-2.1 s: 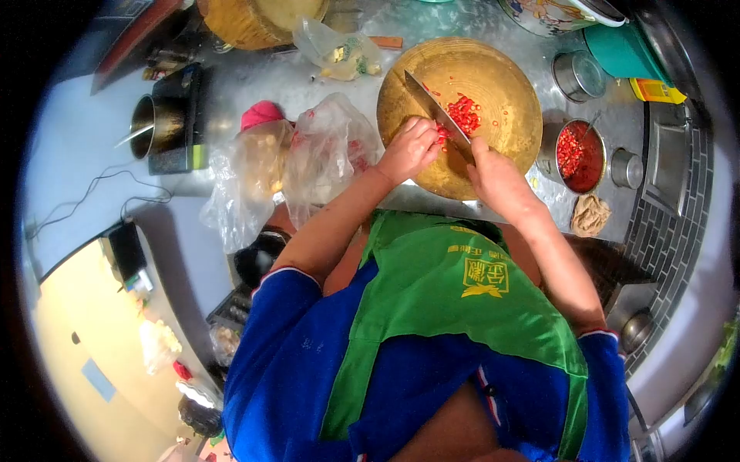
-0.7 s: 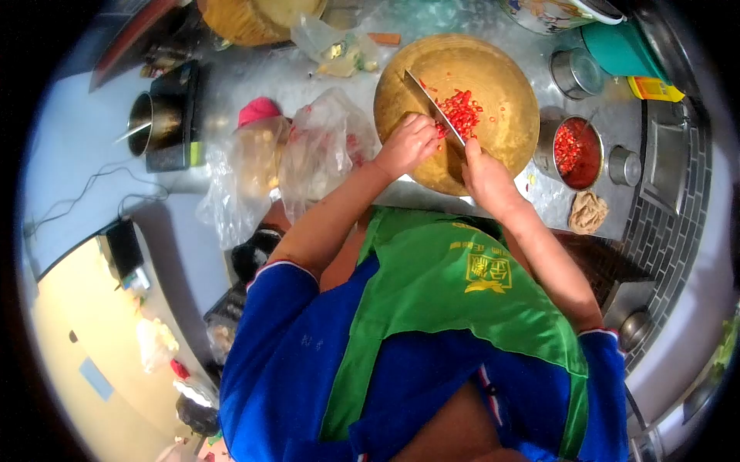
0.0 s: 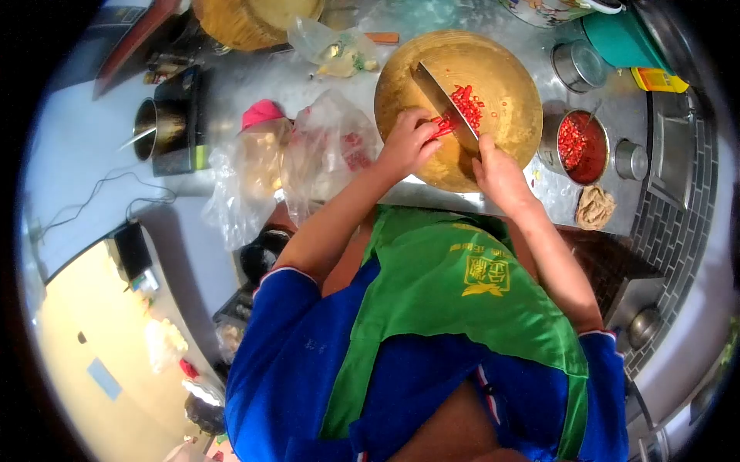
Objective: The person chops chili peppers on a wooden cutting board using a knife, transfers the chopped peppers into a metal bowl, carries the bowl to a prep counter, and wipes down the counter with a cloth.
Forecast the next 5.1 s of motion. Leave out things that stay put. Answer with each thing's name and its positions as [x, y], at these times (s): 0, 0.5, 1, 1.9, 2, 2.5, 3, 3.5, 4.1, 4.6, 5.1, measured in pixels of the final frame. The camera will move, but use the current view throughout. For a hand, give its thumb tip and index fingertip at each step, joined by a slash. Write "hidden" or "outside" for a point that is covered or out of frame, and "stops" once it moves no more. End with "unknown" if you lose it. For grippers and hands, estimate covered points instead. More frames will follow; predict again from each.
steel cleaver: [447, 104] [439, 103] [436, 103] [430, 99] [431, 103] [430, 108] [438, 110] [439, 110] [433, 117] stops
right hand: [478, 162]/[484, 151] [476, 161]/[478, 149] [472, 160]/[474, 149] [472, 153]/[473, 144] [473, 156]/[474, 147] [468, 162]/[469, 153] [472, 166]/[476, 154] [476, 166]/[478, 156] [468, 174]/[473, 158] [470, 173]/[472, 161] [463, 171]/[465, 161]

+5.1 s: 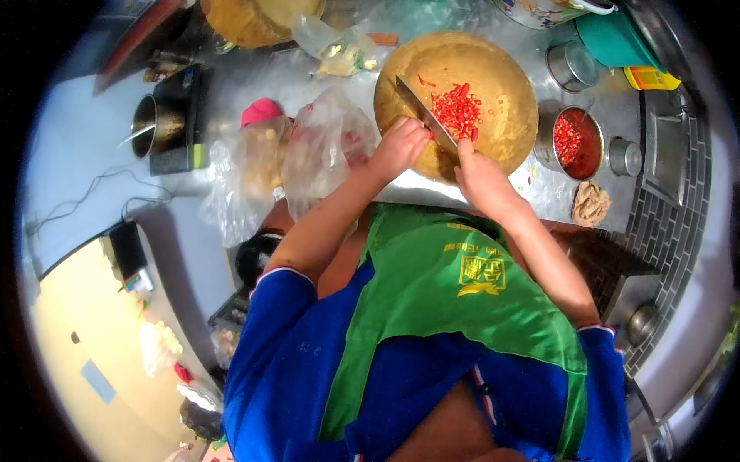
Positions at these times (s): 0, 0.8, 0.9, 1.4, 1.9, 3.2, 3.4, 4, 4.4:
steel cleaver: [428, 113] [423, 112] [424, 113] [448, 102] [509, 105] [439, 117] [436, 113] [430, 111] [493, 106]
left hand: [426, 141]/[427, 135] [418, 142]/[421, 137] [418, 142]/[421, 137] [423, 142]/[423, 138] [477, 142]/[472, 134] [427, 137]/[424, 134] [428, 136]/[425, 133] [428, 133]/[423, 133] [431, 120]/[426, 109]
right hand: [463, 166]/[464, 156] [461, 164]/[463, 154] [459, 166]/[463, 155] [479, 160]/[488, 148] [525, 166]/[539, 160] [474, 171]/[480, 158] [467, 166]/[474, 154] [464, 165]/[468, 154] [498, 161]/[503, 149]

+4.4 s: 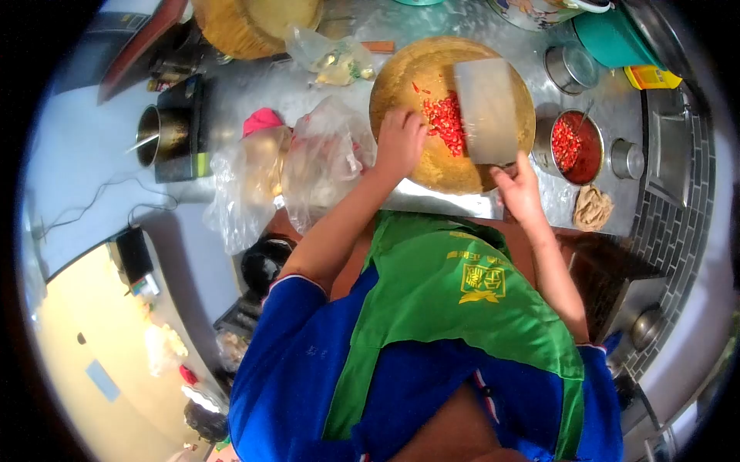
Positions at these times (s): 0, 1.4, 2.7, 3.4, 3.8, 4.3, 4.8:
steel cleaver: [487, 113] [472, 128] [604, 139] [467, 112] [452, 91] stops
pile of chopped red chilies: [445, 120] [451, 116] [575, 139] stops
clear plastic bag with red print: [326, 157] [326, 157] [326, 157] [342, 157] [345, 155] [336, 171] [334, 172]
left hand: [425, 129]/[420, 118] [466, 121]/[461, 102] [540, 166]/[534, 160] [345, 195]/[348, 182] [359, 186]/[361, 182] [336, 173]/[342, 161] [344, 156]/[343, 148]
right hand: [493, 168]/[498, 156] [451, 176]/[457, 168] [575, 175]/[580, 174] [468, 150]/[483, 121] [382, 137]/[370, 130] [411, 136]/[400, 130] [404, 137]/[389, 127]

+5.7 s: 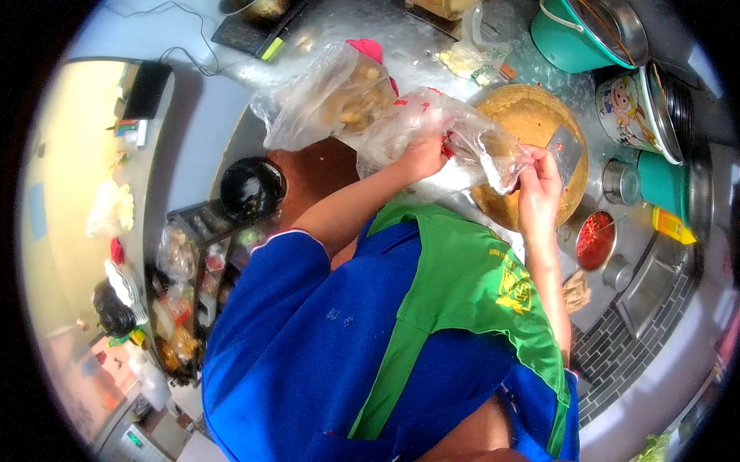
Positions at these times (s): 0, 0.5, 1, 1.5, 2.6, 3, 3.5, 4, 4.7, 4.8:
clear plastic bag with red print: [445, 139] [442, 140] [448, 144] [446, 137] [441, 141] [443, 141] [444, 135] [423, 135] [426, 157] [428, 173]
handful of whole red chilies: [446, 146] [449, 124] [451, 131] [442, 134] [446, 132] [448, 127] [405, 134] [419, 151] [365, 153] [360, 171]
left hand: [449, 154]/[447, 138] [447, 152]/[450, 136] [453, 118]/[450, 120] [443, 138]/[452, 124] [441, 131]/[442, 128] [447, 133]/[446, 130] [420, 106]/[422, 106] [419, 163]/[418, 161] [378, 157]/[378, 151] [374, 166]/[372, 159]
right hand: [523, 159]/[518, 148] [520, 154]/[514, 145] [532, 153]/[528, 144] [544, 150]/[539, 141] [528, 153]/[523, 142] [525, 151]/[520, 139] [530, 142]/[525, 132] [522, 137]/[515, 128] [536, 107]/[525, 91] [541, 113]/[530, 97]

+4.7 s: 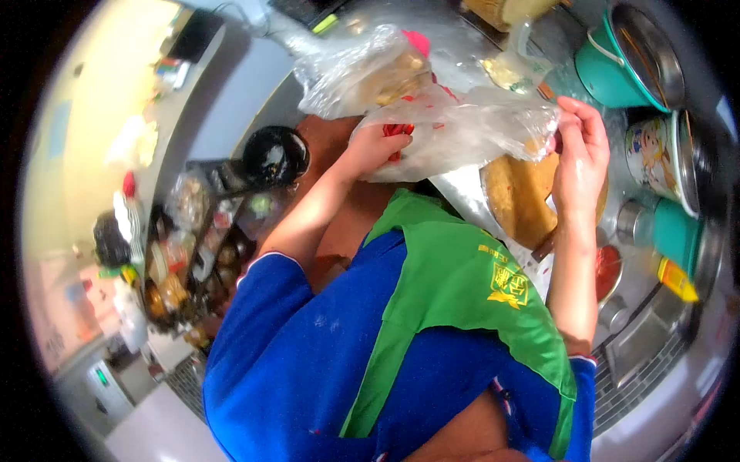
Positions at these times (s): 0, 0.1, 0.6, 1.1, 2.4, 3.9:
clear plastic bag with red print: [457, 133] [459, 138] [476, 174] [347, 196] [208, 161] [265, 153]
handful of whole red chilies: [397, 134] [389, 148] [366, 236] [291, 231] [223, 247] [232, 273]
left hand: [408, 140]/[409, 136] [403, 146]/[402, 140] [382, 236]/[380, 227] [299, 227]/[301, 224] [221, 240]/[224, 240] [228, 267]/[232, 266]
right hand: [566, 117]/[558, 101] [570, 123]/[562, 107] [588, 151]/[585, 143] [313, 182]/[313, 178] [163, 144]/[163, 144] [241, 250]/[244, 253]

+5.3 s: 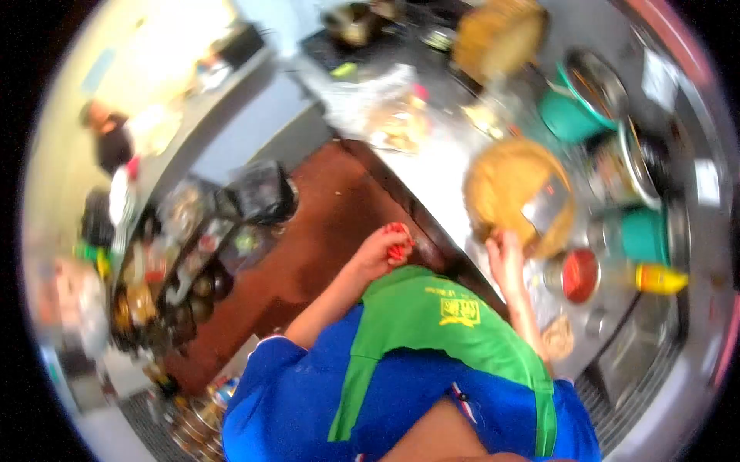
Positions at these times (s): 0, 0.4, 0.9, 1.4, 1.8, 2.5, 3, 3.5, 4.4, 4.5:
steel cleaver: [545, 206] [554, 202] [555, 216] [554, 211] [557, 208] [560, 208] [559, 209] [558, 208] [552, 192] [553, 193]
handful of whole red chilies: [398, 240] [483, 207] [526, 188] [533, 195] [527, 190] [531, 199] [529, 204] [529, 200] stops
left hand: [406, 237]/[405, 240] [493, 210]/[491, 209] [521, 189]/[525, 188] [526, 201]/[538, 190] [526, 186]/[535, 173] [529, 205]/[543, 195] [525, 210]/[536, 200] [523, 211]/[537, 193] [517, 206]/[527, 195] [519, 206]/[529, 194]
right hand: [492, 242]/[497, 235] [533, 243]/[548, 241] [537, 264]/[541, 267] [521, 252]/[531, 253] [522, 252]/[534, 252] [523, 252]/[535, 253] [523, 253]/[534, 253] [523, 252]/[534, 251] [522, 240]/[533, 238] [523, 239]/[534, 238]

